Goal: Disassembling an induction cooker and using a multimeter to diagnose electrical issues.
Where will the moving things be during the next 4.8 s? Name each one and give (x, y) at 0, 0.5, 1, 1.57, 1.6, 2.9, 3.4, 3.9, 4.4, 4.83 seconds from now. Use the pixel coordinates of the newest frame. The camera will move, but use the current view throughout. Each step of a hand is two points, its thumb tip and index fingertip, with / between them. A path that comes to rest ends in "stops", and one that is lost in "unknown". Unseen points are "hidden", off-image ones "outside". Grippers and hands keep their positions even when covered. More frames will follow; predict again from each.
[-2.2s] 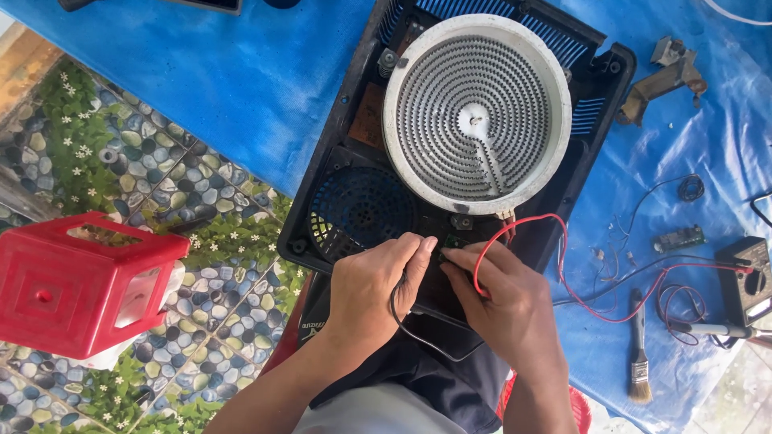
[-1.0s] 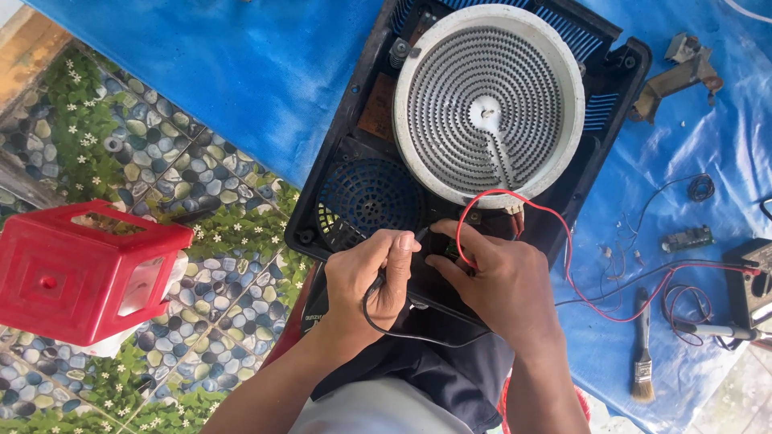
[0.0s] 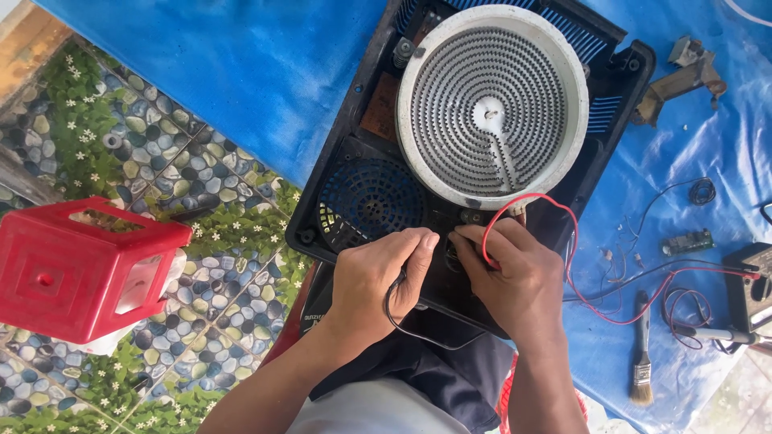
red multimeter probe: (491, 263) (496, 266) (520, 277) (509, 288) (509, 288) (503, 288) (498, 283) (497, 277) (488, 284) (517, 255)
black multimeter probe: (403, 272) (405, 270) (420, 287) (425, 292) (424, 293) (424, 290) (423, 289) (412, 282) stops
small green circuit board with wires: (454, 250) (458, 246) (472, 252) (467, 249) (467, 249) (467, 249) (467, 249) (464, 250) (469, 251) (473, 251)
left hand: (437, 235)/(437, 245) (434, 235)/(436, 243) (448, 253)/(461, 233) (458, 266)/(446, 262) (457, 268)/(448, 260) (442, 263)/(433, 277) (439, 262)/(431, 279) (441, 251)/(440, 249) (436, 247)/(438, 246) (438, 244)/(438, 242)
right hand: (459, 235)/(459, 232) (467, 234)/(459, 228) (493, 242)/(488, 239) (479, 267)/(482, 246) (478, 266)/(482, 246) (467, 268)/(473, 258) (465, 264)/(473, 258) (463, 269)/(474, 236) (471, 274)/(484, 244) (502, 271)/(508, 266)

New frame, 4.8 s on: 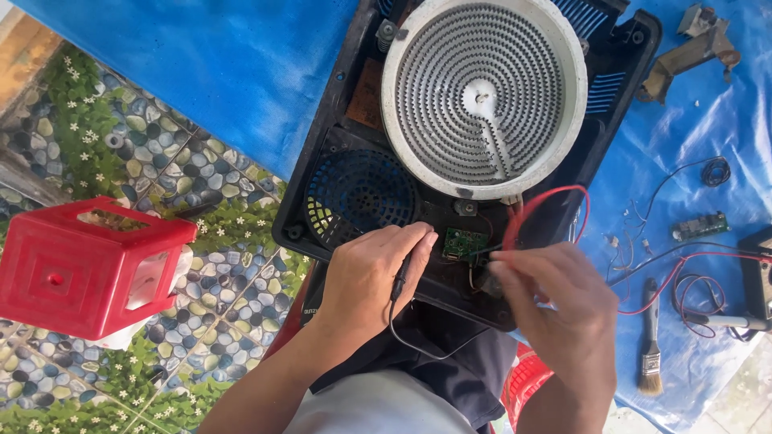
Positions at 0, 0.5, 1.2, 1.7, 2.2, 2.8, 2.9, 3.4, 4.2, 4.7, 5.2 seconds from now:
red multimeter probe: (513, 248) (517, 256) (470, 286) (479, 260) (477, 270) (474, 271) (473, 270) (469, 268) (476, 270) (475, 271) (475, 261)
black multimeter probe: (402, 274) (405, 273) (406, 276) (416, 279) (413, 279) (419, 279) (418, 278) (415, 274) (450, 259) (451, 265) (453, 286)
left hand: (428, 240)/(429, 237) (433, 239)/(432, 233) (434, 239)/(434, 228) (428, 253)/(428, 254) (428, 249)/(426, 258) (427, 245)/(423, 258) (442, 244)/(427, 251) (431, 239)/(409, 252) (438, 240)/(447, 220) (431, 242)/(445, 219) (432, 254)/(440, 220)
right hand: (498, 265)/(504, 260) (491, 263)/(500, 247) (454, 291)/(457, 288) (449, 276)/(469, 248) (455, 264)/(480, 271) (461, 260)/(480, 275) (461, 256)/(481, 275) (460, 256)/(481, 279) (464, 261)/(465, 242) (466, 269)/(466, 229) (459, 252)/(466, 223)

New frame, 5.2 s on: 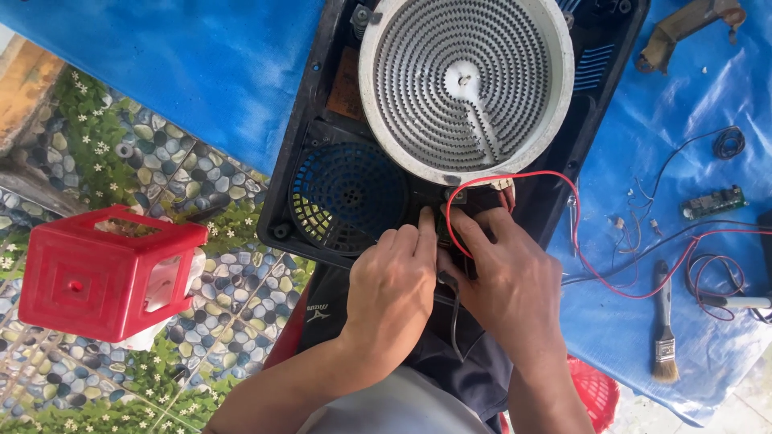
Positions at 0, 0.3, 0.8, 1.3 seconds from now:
black multimeter probe: (442, 276) (434, 272) (441, 260) (429, 264)
right hand: (447, 241)/(452, 211) (447, 248)/(452, 213) (442, 262)/(451, 211) (445, 250)/(459, 213)

